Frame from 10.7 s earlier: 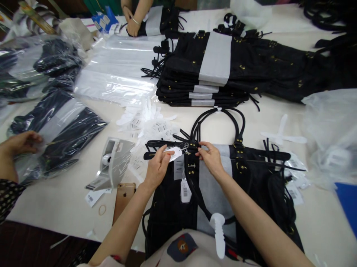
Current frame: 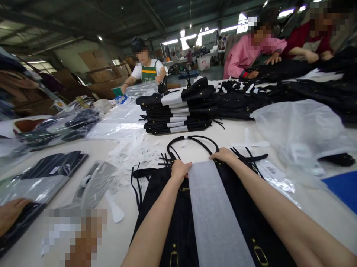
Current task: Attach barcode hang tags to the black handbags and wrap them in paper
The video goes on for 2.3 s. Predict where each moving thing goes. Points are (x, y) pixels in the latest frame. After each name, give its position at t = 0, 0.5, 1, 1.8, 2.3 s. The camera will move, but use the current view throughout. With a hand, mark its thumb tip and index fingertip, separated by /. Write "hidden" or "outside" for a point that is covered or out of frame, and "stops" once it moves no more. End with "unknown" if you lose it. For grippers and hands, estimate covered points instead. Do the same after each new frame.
black handbag with paper band: (212, 215) (211, 216) (227, 245) outside outside
left hand: (190, 163)/(187, 168) (187, 167)/(187, 170) (196, 208)/(193, 206) outside outside
right hand: (210, 157)/(218, 155) (219, 158)/(224, 157) (227, 190)/(225, 181) outside outside

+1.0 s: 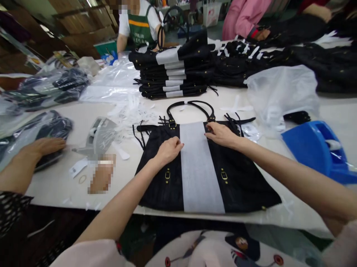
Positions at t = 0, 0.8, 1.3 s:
black handbag with paper band: (201, 165) (200, 171) (198, 173)
left hand: (182, 145)/(180, 146) (186, 202)/(184, 190) (181, 202)/(183, 193)
right hand: (207, 135)/(207, 129) (240, 209)/(225, 196) (241, 210)/(226, 195)

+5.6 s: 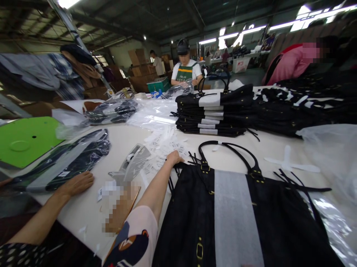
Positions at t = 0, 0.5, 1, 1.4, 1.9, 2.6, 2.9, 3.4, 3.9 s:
barcode hang tag: hidden hidden hidden hidden (153, 129) (146, 126) (147, 127) (136, 119) (208, 204)
left hand: (184, 161)/(179, 156) (173, 145)/(174, 148) (161, 139)/(160, 141) (157, 138)/(155, 139) (153, 135)/(150, 136) (146, 133)/(143, 136) (146, 133)/(144, 136) (141, 129)/(138, 133) (195, 201)/(196, 198)

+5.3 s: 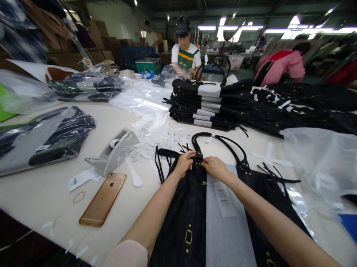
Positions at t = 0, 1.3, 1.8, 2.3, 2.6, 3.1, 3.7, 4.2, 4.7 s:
barcode hang tag: (224, 200) (224, 200) (224, 200) (224, 200) (224, 200) (201, 179) (198, 181) (199, 182) (198, 178)
right hand: (203, 163)/(204, 166) (203, 165)/(203, 164) (203, 165)/(202, 164) (202, 165)/(201, 166) (201, 164)/(201, 166) (206, 174)/(203, 165) (204, 171)/(203, 169) (202, 168)/(201, 167) (204, 170)/(201, 165)

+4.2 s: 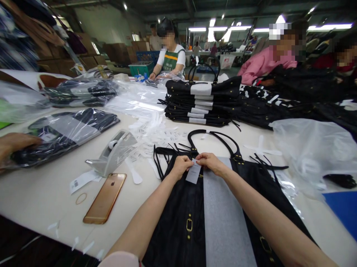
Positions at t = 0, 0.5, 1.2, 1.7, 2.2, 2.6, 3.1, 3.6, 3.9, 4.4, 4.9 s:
barcode hang tag: (194, 173) (193, 169) (192, 170) (190, 171) (186, 173) (188, 174) (190, 174) (190, 173) (190, 170) stops
left hand: (195, 163)/(190, 165) (193, 162)/(188, 165) (193, 163)/(189, 167) (189, 164)/(186, 166) (188, 157)/(187, 161) (191, 163)/(192, 163) stops

